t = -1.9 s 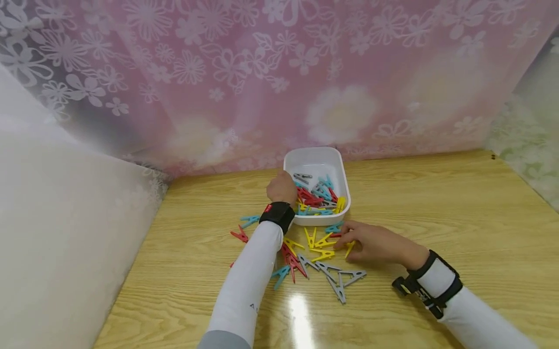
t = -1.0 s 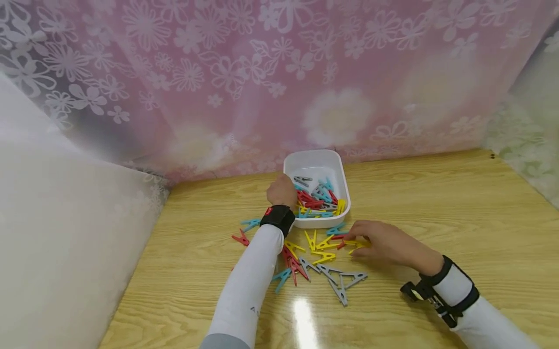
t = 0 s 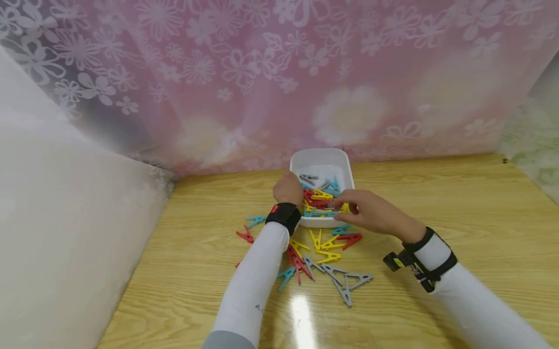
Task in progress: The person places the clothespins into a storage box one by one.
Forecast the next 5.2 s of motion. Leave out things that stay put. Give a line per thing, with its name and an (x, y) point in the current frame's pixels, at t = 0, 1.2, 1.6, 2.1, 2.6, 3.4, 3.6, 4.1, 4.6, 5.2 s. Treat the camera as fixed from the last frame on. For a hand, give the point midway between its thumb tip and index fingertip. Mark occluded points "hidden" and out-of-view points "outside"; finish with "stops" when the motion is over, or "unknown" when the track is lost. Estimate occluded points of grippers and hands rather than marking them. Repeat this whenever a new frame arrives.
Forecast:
red clothespin: (351, 239) (358, 232) (333, 182) (315, 187) (315, 187) (315, 187) hidden hidden hidden hidden
blue clothespin: (341, 231) (341, 231) (341, 231) (341, 231) (343, 230) (345, 199) (327, 183) (322, 190) hidden hidden
yellow clothespin: (331, 243) (331, 243) (331, 243) (331, 243) (331, 243) (331, 243) (331, 243) (331, 243) (331, 243) (337, 222)
right hand: (336, 216) (350, 236) (332, 187) (346, 204) (357, 228) (357, 204) (341, 182) (342, 210) (340, 246) (348, 224)

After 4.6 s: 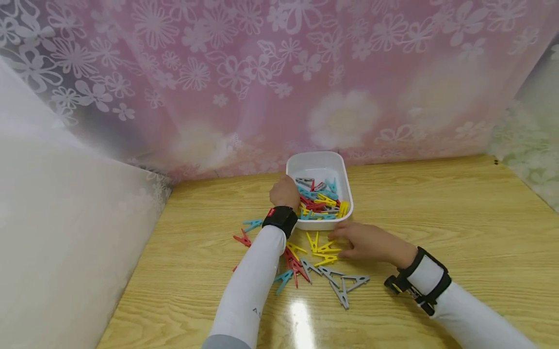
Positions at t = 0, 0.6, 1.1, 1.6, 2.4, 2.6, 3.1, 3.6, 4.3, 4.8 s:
yellow clothespin: (327, 248) (334, 224) (314, 189) (314, 189) (314, 189) (314, 189) hidden hidden hidden hidden
yellow clothespin: (327, 259) (327, 259) (327, 259) (327, 259) (319, 259) (331, 228) (318, 186) (318, 186) hidden hidden
yellow clothespin: (314, 242) (314, 242) (314, 242) (314, 242) (314, 242) (314, 242) (314, 242) (314, 242) (322, 209) (328, 185)
right hand: (337, 248) (345, 225) (330, 207) (319, 253) (320, 258) (326, 230) (326, 204) (323, 237) (317, 243) (335, 199)

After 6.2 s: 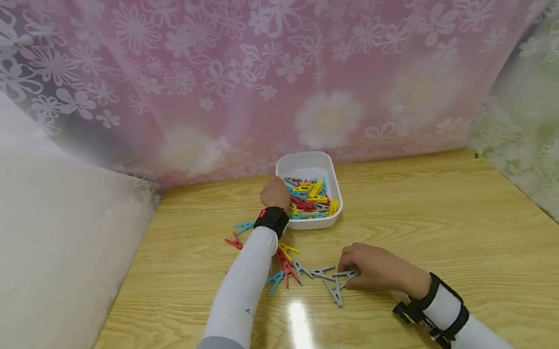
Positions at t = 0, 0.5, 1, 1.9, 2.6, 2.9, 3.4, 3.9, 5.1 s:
gray clothespin: (348, 277) (324, 195) hidden hidden hidden hidden hidden hidden hidden
gray clothespin: (336, 294) (336, 294) (336, 294) (340, 279) (313, 200) hidden hidden hidden hidden
right hand: (346, 279) (326, 202) (329, 226) (339, 281) (320, 198) (323, 203) (326, 270) (327, 276) (326, 195)

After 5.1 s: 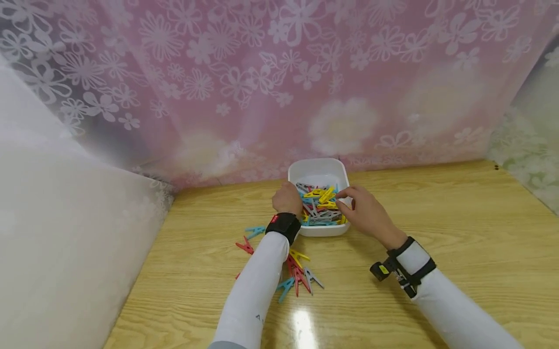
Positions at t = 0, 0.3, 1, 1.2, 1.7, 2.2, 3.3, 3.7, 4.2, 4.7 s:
blue clothespin: (256, 232) (256, 232) (256, 232) (256, 232) (256, 232) (255, 229) (319, 204) hidden hidden hidden
red clothespin: (246, 246) (246, 246) (246, 246) (246, 246) (246, 246) (246, 246) (246, 246) (246, 246) (248, 246) (249, 225)
left hand: (295, 191) (296, 192) (296, 190) (291, 187) (255, 223) (256, 233) (291, 188) (253, 214) (249, 244) (252, 228)
right hand: (340, 202) (348, 181) (345, 185) stops

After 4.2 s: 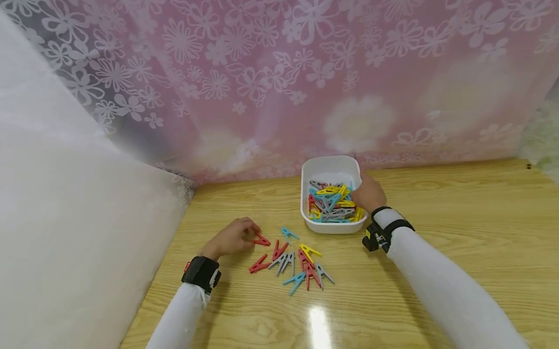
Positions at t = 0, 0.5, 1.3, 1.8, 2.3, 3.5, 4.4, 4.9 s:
red clothespin: (261, 240) (263, 220) (321, 192) (321, 192) (321, 192) hidden hidden hidden
blue clothespin: (289, 235) (289, 235) (289, 235) (289, 235) (289, 234) (315, 190) hidden hidden
left hand: (262, 239) (265, 223) (305, 189) (290, 222) (297, 239) (327, 192) (287, 245) (289, 249)

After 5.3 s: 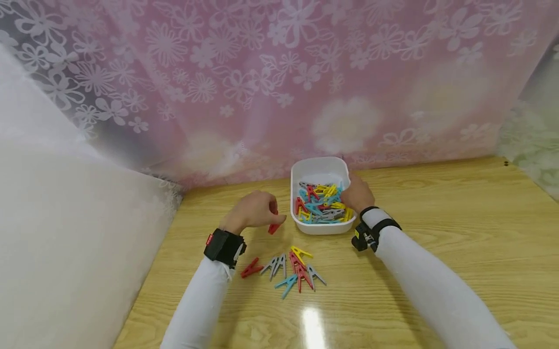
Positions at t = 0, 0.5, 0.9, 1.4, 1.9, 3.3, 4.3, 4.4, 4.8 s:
red clothespin: (275, 226) (315, 189) (315, 189) (315, 189) (315, 189) hidden hidden hidden hidden
red clothespin: (251, 269) (251, 269) (251, 269) (251, 269) (253, 259) (317, 190) stops
left hand: (285, 219) (310, 190) (286, 207) (262, 251) (263, 263) (309, 203) (271, 275) stops

